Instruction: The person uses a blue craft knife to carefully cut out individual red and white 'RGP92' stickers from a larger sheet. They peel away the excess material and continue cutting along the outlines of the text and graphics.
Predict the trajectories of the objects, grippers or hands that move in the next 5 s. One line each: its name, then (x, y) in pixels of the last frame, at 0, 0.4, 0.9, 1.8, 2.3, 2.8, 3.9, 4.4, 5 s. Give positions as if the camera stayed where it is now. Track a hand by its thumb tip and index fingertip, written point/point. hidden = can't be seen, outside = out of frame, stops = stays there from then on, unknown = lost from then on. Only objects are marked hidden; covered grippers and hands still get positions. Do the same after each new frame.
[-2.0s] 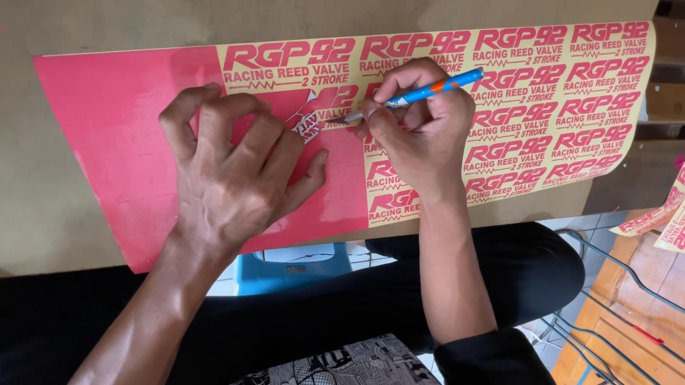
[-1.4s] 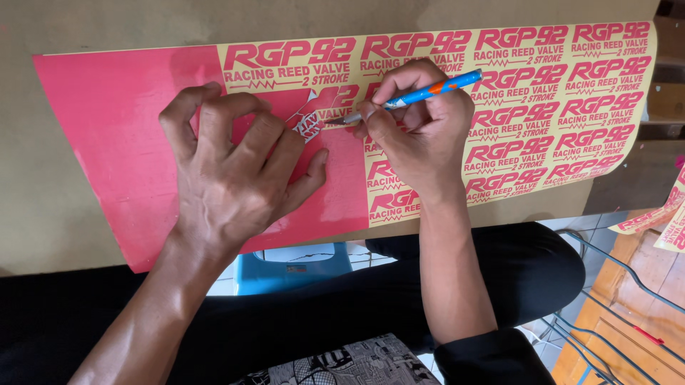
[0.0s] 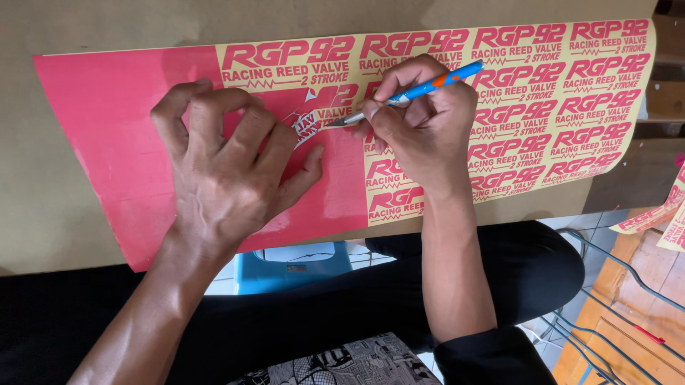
blue craft knife: (409, 94) (414, 97) (399, 107) (426, 94) (415, 92) (416, 89) stops
left hand: (318, 127)/(275, 138) (318, 129)/(272, 137) (321, 128)/(275, 139) (311, 149)/(266, 143) stops
right hand: (361, 99)/(380, 102) (365, 98)/(382, 101) (346, 110)/(366, 112) (383, 92)/(401, 89) (379, 89)/(391, 91) (382, 90)/(397, 89) (380, 91)/(392, 87) stops

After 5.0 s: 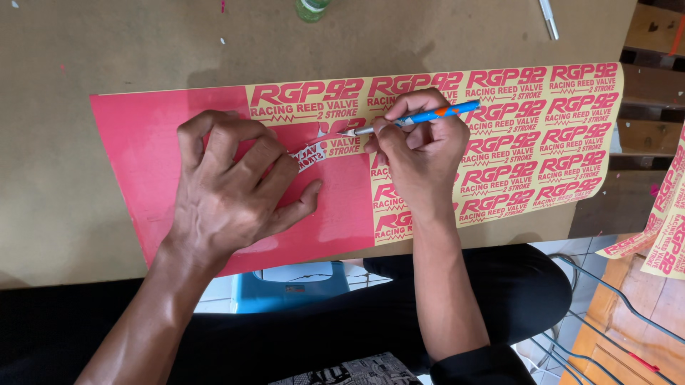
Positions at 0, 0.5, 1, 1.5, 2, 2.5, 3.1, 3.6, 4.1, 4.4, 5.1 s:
blue craft knife: (412, 119) (413, 120) (418, 117) (415, 123) (411, 123) (402, 126) (420, 118) (421, 115) (427, 114) (419, 115) (420, 115)
right hand: (382, 121)/(392, 121) (383, 122)/(393, 121) (384, 115)/(400, 117) (385, 123)/(395, 122) (374, 119)/(391, 122) (367, 125)/(381, 125) (389, 113)/(402, 117) (389, 112)/(403, 114) (399, 110)/(411, 109) (390, 112)/(401, 114) (391, 111)/(404, 113)

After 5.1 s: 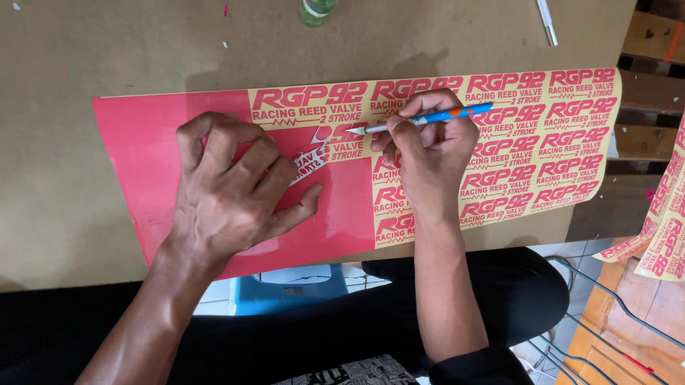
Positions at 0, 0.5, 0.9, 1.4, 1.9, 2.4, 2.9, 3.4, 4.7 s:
blue craft knife: (421, 119) (422, 120) (403, 135) (415, 128) (421, 122) (420, 122) (407, 131) (400, 136) (395, 140)
red and white strip of excess vinyl: (308, 163) (307, 164) (309, 165) (306, 165) (309, 165) (307, 163) (299, 163) (295, 166) (292, 166)
left hand: (322, 176)/(278, 171) (319, 176)/(278, 175) (320, 177)/(281, 172) (322, 177)/(278, 174) (324, 186)/(284, 178) (324, 183)/(279, 178) (320, 169)/(270, 178) (306, 180)/(259, 181) (305, 181)/(258, 180)
right hand: (392, 115)/(404, 117) (394, 116)/(407, 118) (372, 133)/(384, 134) (384, 124)/(400, 124) (391, 119)/(407, 117) (391, 118)/(407, 118) (378, 129)/(392, 129) (371, 136)/(383, 134) (364, 143)/(375, 141)

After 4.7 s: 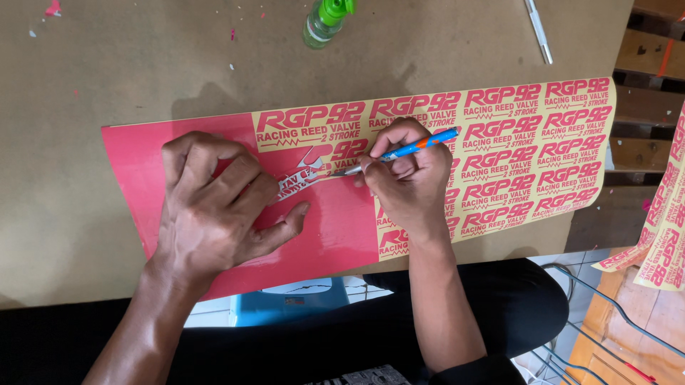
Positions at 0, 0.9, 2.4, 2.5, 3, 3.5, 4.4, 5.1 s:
left hand: (309, 196)/(264, 196) (294, 186)/(254, 197) (297, 189)/(252, 197) (297, 189)/(252, 197) (297, 190)/(252, 195) (298, 191)/(253, 199) stops
right hand: (366, 157)/(376, 156) (373, 151)/(386, 152) (374, 151)/(384, 154) (377, 154)/(383, 152) (368, 156)/(378, 157) (370, 145)/(382, 145) stops

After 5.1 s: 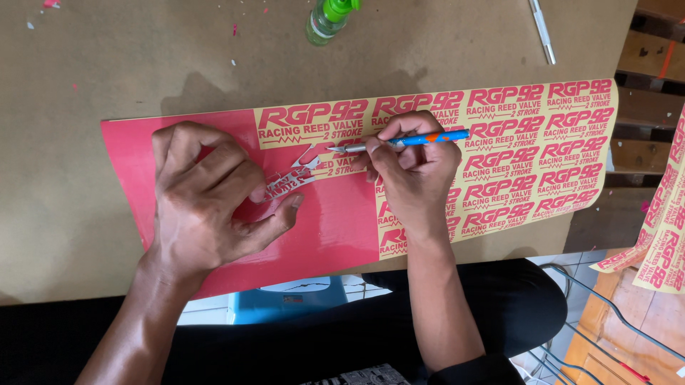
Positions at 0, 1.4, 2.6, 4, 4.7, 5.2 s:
blue craft knife: (399, 142) (388, 148) (396, 149) (392, 153) (407, 152) (395, 155)
left hand: (301, 186)/(252, 198) (301, 188)/(252, 199) (298, 185)/(261, 199) (281, 183)/(245, 204) (280, 179)/(241, 206) (280, 176)/(238, 205)
right hand: (371, 138)/(386, 139) (359, 144)/(370, 141) (372, 149)/(382, 147) (364, 149)/(377, 149) (378, 147)/(393, 145) (366, 149)/(381, 151)

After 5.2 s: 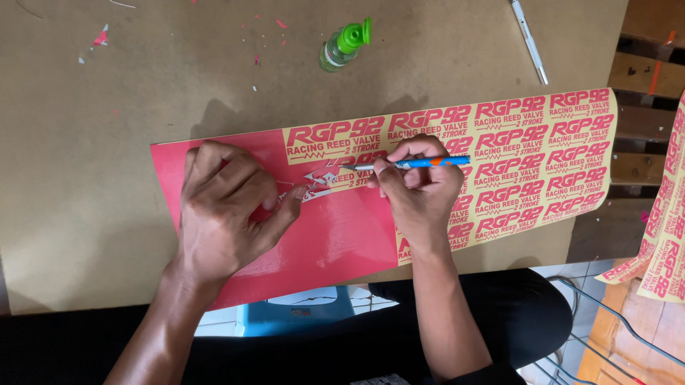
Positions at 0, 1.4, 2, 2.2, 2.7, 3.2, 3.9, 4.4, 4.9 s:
left hand: (302, 182)/(263, 209) (297, 185)/(265, 208) (298, 184)/(264, 207) (299, 183)/(264, 208) (297, 190)/(260, 213) (298, 180)/(254, 208) (283, 179)/(268, 194) (289, 181)/(257, 214) (290, 178)/(254, 206)
right hand: (379, 159)/(394, 159) (382, 159)/(392, 157) (376, 156)/(390, 159) (371, 160)/(384, 160) (380, 161)/(391, 157) (388, 148)/(403, 148) (380, 160)/(395, 159) stops

